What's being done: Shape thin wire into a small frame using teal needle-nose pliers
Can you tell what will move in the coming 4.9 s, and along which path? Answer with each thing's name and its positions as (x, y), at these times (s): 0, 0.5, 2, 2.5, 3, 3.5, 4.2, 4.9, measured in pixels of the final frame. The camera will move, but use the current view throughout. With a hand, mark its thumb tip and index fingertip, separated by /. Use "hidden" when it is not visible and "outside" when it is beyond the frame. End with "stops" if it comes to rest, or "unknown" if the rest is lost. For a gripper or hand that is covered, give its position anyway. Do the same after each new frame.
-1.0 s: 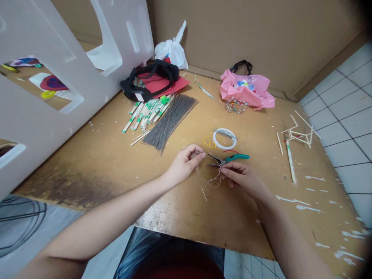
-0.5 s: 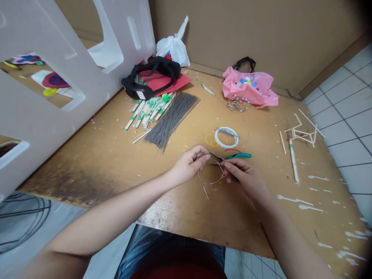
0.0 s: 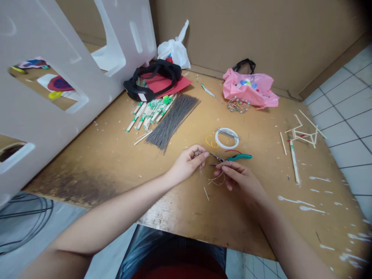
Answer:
thin wire frame: (213, 172) (214, 169) (214, 161) (218, 170) (216, 178) (210, 184) (207, 185) (212, 185)
left hand: (211, 153)/(207, 156) (215, 158)/(211, 159) (208, 148)/(208, 152) (213, 158)/(209, 166) (213, 164)/(207, 172) (206, 155)/(202, 161) (207, 154)/(202, 162) (203, 166)/(207, 166)
right hand: (222, 167)/(216, 168) (228, 163)/(221, 163) (229, 159)/(222, 165) (229, 160)/(223, 166) (225, 162)/(225, 169) (234, 152)/(231, 152) (229, 139)/(227, 141) (216, 166)/(214, 171)

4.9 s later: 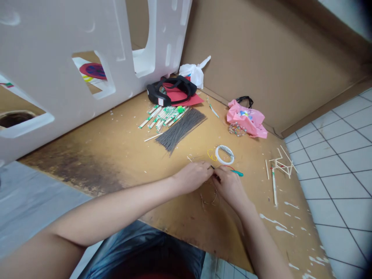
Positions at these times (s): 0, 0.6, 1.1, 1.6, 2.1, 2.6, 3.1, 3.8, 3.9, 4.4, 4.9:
teal needle-nose pliers: (228, 173) (228, 173) (228, 173) (228, 173) (228, 173) (228, 173) (225, 177) (243, 183) (244, 184) stops
left hand: (204, 174)/(207, 175) (218, 179)/(215, 181) (218, 182)/(214, 183) (220, 179)/(214, 180) (220, 176)/(214, 177) (216, 184)/(214, 186) (217, 174)/(214, 175) (219, 172)/(212, 173) stops
right hand: (215, 176)/(212, 180) (220, 182)/(220, 185) (219, 185)/(219, 188) (219, 186)/(219, 189) (223, 183)/(219, 188) (213, 187)/(213, 190) (234, 195)/(232, 173) (248, 190)/(244, 176) (249, 188)/(247, 176) (253, 180)/(248, 171) (253, 180)/(248, 171)

